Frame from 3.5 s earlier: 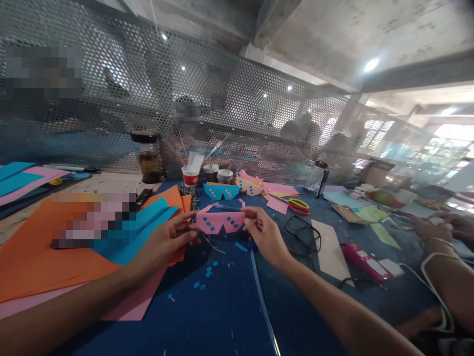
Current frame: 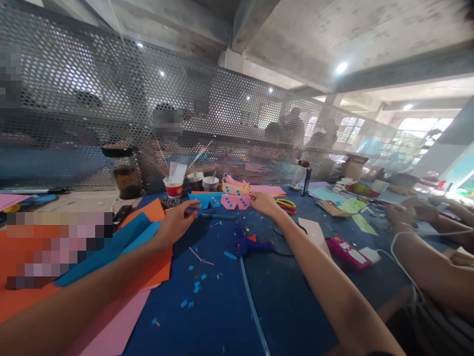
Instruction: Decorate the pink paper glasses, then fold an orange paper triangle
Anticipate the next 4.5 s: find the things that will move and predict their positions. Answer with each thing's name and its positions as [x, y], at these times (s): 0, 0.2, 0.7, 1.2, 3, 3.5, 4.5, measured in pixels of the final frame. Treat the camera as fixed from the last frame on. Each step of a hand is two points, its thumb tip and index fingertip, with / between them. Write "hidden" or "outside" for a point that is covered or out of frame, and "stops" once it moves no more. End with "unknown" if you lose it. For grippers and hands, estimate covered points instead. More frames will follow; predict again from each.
pink paper glasses with blue dots: [236, 201] [235, 201] [235, 202] [236, 202] [236, 180] stops
left hand: [199, 212]/[202, 203] [205, 218]/[209, 213] [199, 217]/[201, 218] [196, 216]/[199, 216] [197, 216]/[201, 217] [198, 214]/[201, 213] [191, 219]/[194, 219]
right hand: [252, 201]/[246, 195] [250, 202]/[245, 196] [250, 202]/[246, 198] [246, 208]/[248, 201] [244, 180]/[247, 176] [246, 179]/[243, 180] [250, 212]/[248, 216]

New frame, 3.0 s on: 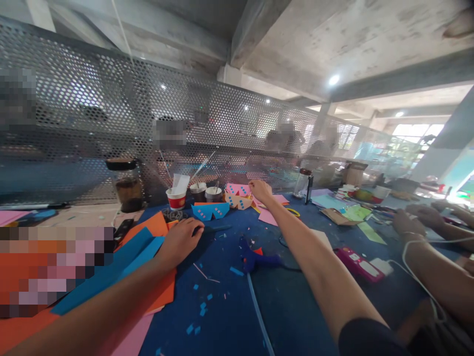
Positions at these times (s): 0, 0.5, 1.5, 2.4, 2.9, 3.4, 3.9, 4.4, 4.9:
folded blue paper sheet: [120, 263] [120, 263] [120, 263] [131, 251] [144, 256] [182, 308] [194, 300] [189, 274] [188, 277]
left hand: [201, 228]/[204, 229] [201, 226]/[204, 225] [196, 233]/[198, 232] [139, 283]/[143, 260] [121, 280]/[142, 260] [139, 308]/[159, 285] [141, 320]/[159, 300] [144, 299]/[150, 291] [143, 292]/[140, 292]
right hand: [247, 190]/[250, 185] [250, 189]/[246, 190] [255, 223]/[253, 228] [252, 229]/[251, 232] [253, 230]/[252, 233] [230, 259]/[229, 263] [220, 284]/[218, 285] [228, 267]/[225, 268] [234, 252]/[230, 253]

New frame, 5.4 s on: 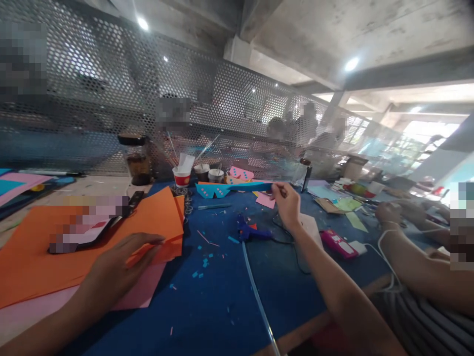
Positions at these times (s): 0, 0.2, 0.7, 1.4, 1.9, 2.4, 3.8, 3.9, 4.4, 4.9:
folded blue paper sheet: [244, 186] [268, 176] [272, 185] [269, 189] stops
orange paper sheet: [96, 252] [96, 252] [96, 252] [96, 252] [96, 252] [150, 213] [154, 212] [155, 209] [150, 211] [150, 207]
left hand: [160, 246]/[160, 243] [160, 246]/[160, 243] [164, 249]/[168, 239] [153, 239]/[159, 237] [145, 232]/[149, 236] [141, 232]/[148, 236] [133, 234]/[148, 223] [134, 235]/[150, 230] [153, 237]/[150, 235] [142, 229]/[140, 239]
right hand: [272, 184]/[270, 186] [291, 176]/[288, 179] [283, 181]/[287, 179] [245, 205]/[244, 206] [201, 223]/[194, 216] [174, 219]/[164, 222] [179, 221]/[172, 218] [180, 219]/[170, 221] [179, 213]/[167, 215] [181, 216]/[170, 217]

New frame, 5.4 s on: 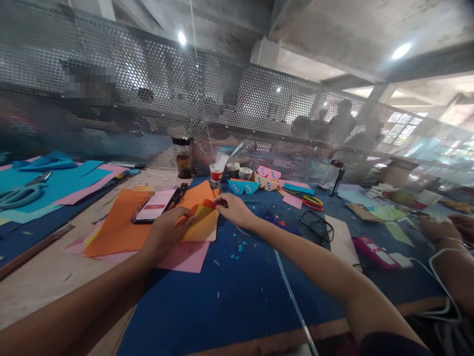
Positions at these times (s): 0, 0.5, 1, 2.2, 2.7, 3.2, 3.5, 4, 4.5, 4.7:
orange paper sheet: [195, 197] [196, 194] [196, 203] [195, 205] [195, 205] [195, 204] [195, 204] [198, 203] [205, 198] [211, 197]
left hand: [194, 213]/[190, 219] [191, 209]/[186, 216] [194, 212]/[195, 220] [189, 223]/[192, 213] unknown
right hand: [218, 207]/[212, 205] [210, 241]/[211, 230] [221, 217]/[219, 217] [209, 210]/[205, 214] [210, 212]/[206, 215] [213, 212]/[209, 214] [217, 209]/[214, 210] [223, 205]/[218, 207] [244, 192]/[239, 193] [256, 191]/[250, 192]

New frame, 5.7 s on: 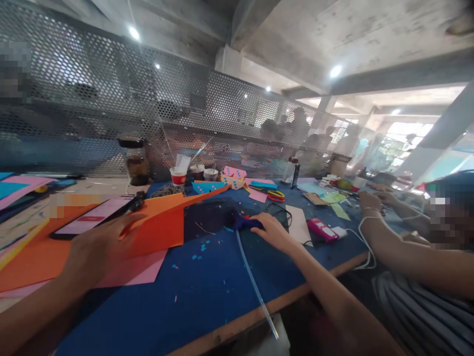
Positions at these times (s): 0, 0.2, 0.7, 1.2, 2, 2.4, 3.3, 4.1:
orange paper sheet: [163, 206] [159, 207] [166, 206] [172, 217] [182, 218] [189, 222] [187, 227] [184, 228]
blue hot glue gun: [246, 222] [247, 220] [271, 208] [270, 210] [274, 210] stops
left hand: [137, 221]/[142, 215] [133, 220]/[138, 214] [135, 225]/[142, 213] [142, 230]/[153, 221] [127, 226]/[145, 212] [125, 232]/[152, 215] [128, 235]/[152, 214] [135, 252]/[165, 232]
right hand: [251, 229]/[248, 220] [255, 226]/[251, 219] [278, 213]/[274, 207] [277, 207]/[274, 197] [240, 203]/[235, 202] [243, 208]/[235, 208] [240, 211]/[233, 214] [239, 222]/[231, 222]

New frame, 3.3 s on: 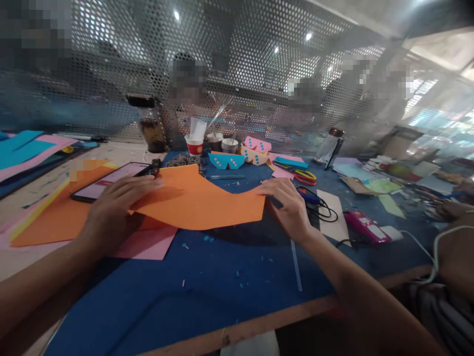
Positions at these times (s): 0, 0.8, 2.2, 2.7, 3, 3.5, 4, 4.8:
left hand: [137, 205]/[162, 185] [148, 222]/[178, 205] [179, 221]/[174, 223] [177, 219]/[171, 223] [175, 223]/[167, 232] [179, 215]/[169, 229] [184, 210]/[170, 227] [182, 212]/[167, 228]
right hand: [263, 194]/[253, 196] [259, 204]/[250, 204] [254, 216]/[254, 214] [258, 212]/[257, 212] [258, 213]/[258, 215] stops

